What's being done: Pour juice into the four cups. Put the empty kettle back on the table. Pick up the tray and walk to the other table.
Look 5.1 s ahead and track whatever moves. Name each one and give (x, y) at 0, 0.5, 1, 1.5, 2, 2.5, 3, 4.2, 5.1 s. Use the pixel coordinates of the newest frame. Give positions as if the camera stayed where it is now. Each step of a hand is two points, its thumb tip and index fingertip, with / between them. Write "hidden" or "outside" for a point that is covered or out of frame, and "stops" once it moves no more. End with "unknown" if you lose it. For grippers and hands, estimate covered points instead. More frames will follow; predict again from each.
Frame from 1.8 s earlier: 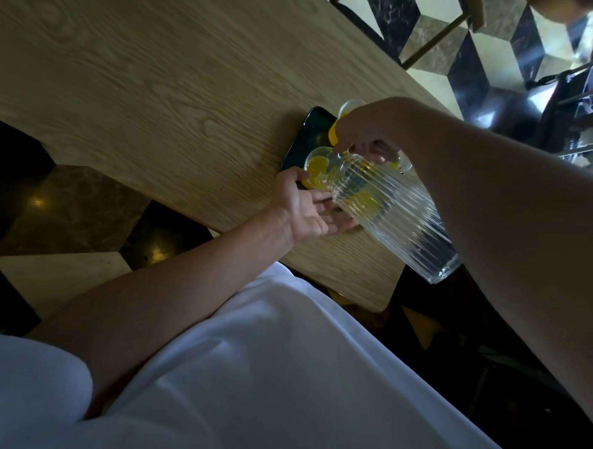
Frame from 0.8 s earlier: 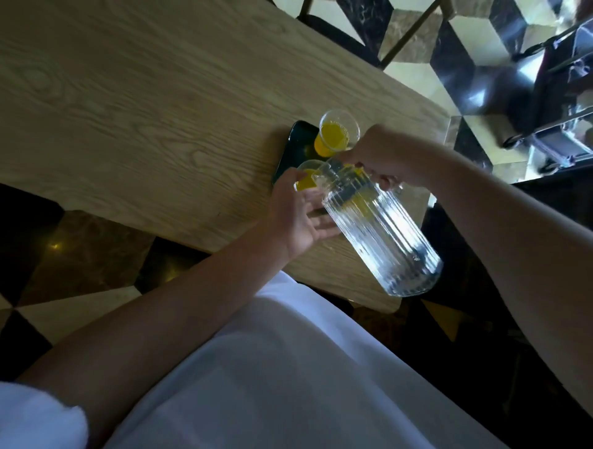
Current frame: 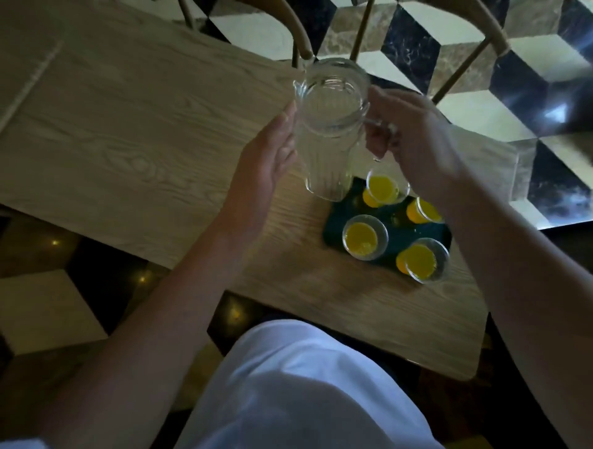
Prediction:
clear ribbed pitcher: (330, 130) (287, 140) (277, 148) stops
dark green tray with four cups: (389, 227) (389, 227) (389, 227) (389, 227) (389, 227) (389, 227) (389, 227) (391, 236) (405, 285)
left hand: (282, 117)/(296, 104) (249, 147)/(261, 117) (242, 153)/(253, 121) (246, 165)/(252, 125) (258, 120)/(255, 91) (341, 192)/(347, 185) (333, 213)/(328, 190) (327, 225)/(329, 194) (326, 279)/(327, 237)
right hand: (366, 93)/(360, 120) (318, 121)/(329, 139) (305, 125)/(317, 142) (302, 125)/(312, 141) (363, 129)/(360, 135) (483, 229)/(479, 227) (448, 259)/(449, 248) (445, 266)/(454, 240) (477, 320)/(482, 285)

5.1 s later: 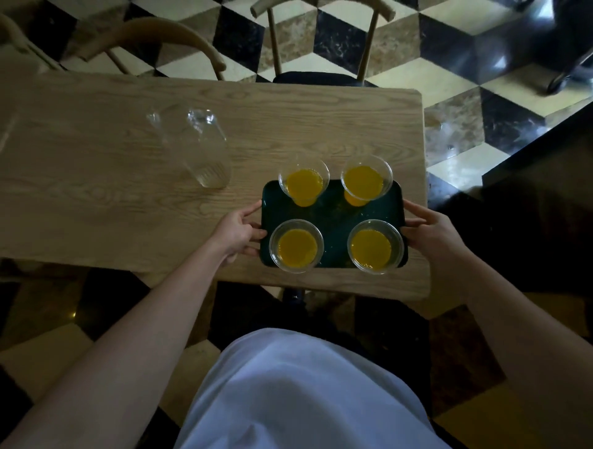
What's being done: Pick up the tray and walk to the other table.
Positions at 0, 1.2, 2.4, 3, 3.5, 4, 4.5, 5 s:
dark green tray with four cups: (333, 224) (155, 331) outside hidden hidden hidden hidden hidden
left hand: (263, 237)/(258, 205) (72, 430)/(46, 388) outside unknown
right hand: (402, 236)/(402, 206) (233, 270)/(207, 244) outside unknown

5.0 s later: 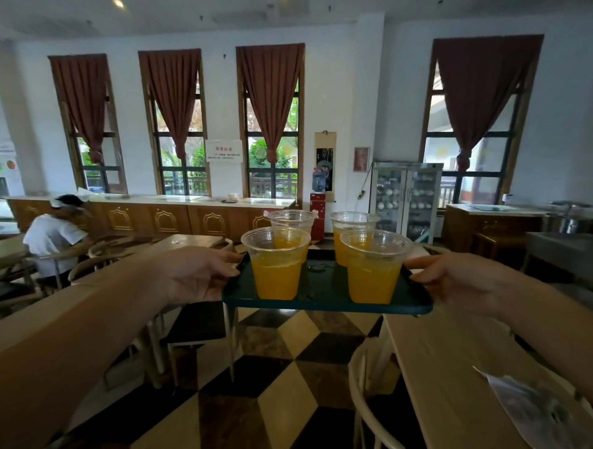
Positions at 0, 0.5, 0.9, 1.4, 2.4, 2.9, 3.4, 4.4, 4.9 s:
dark green tray with four cups: (325, 282) (290, 229) (300, 218) (314, 207) (340, 191) (359, 189) (373, 191) (403, 197) (411, 200)
left hand: (236, 280)/(250, 264) (237, 225)/(248, 219) (260, 216)/(269, 211) (283, 205)/(290, 203) (321, 189)/(325, 188) (341, 187)/(345, 187) (360, 188)/(364, 187) (396, 194)/(399, 192) (406, 196)/(413, 195)
right hand: (416, 285)/(398, 269) (339, 231)/(333, 224) (335, 218)/(330, 214) (341, 207)/(335, 202) (357, 192)/(358, 190) (374, 188)/(375, 188) (386, 192)/(388, 191) (411, 199)/(411, 196) (415, 202)/(418, 200)

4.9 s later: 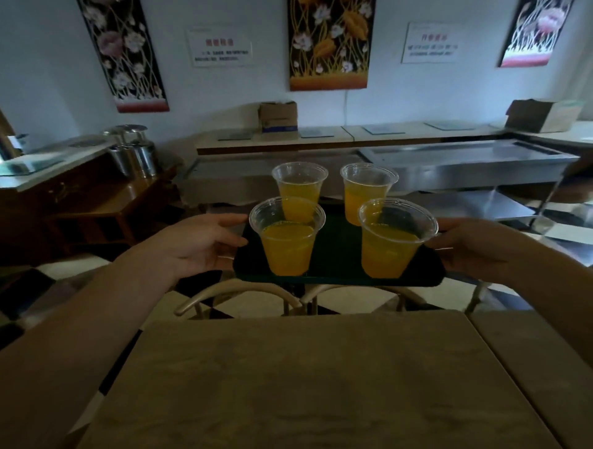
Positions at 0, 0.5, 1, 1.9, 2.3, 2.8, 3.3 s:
dark green tray with four cups: (337, 247) (336, 293) (330, 349) (323, 421) stops
left hand: (245, 244)/(258, 222) (260, 298)/(269, 272) (263, 360)/(267, 340) (265, 435)/(267, 398) (268, 438)/(267, 404) stops
right hand: (426, 248)/(404, 230) (411, 291)/(393, 270) (396, 355)/(387, 329) (385, 433)/(373, 399) (380, 433)/(369, 399) stops

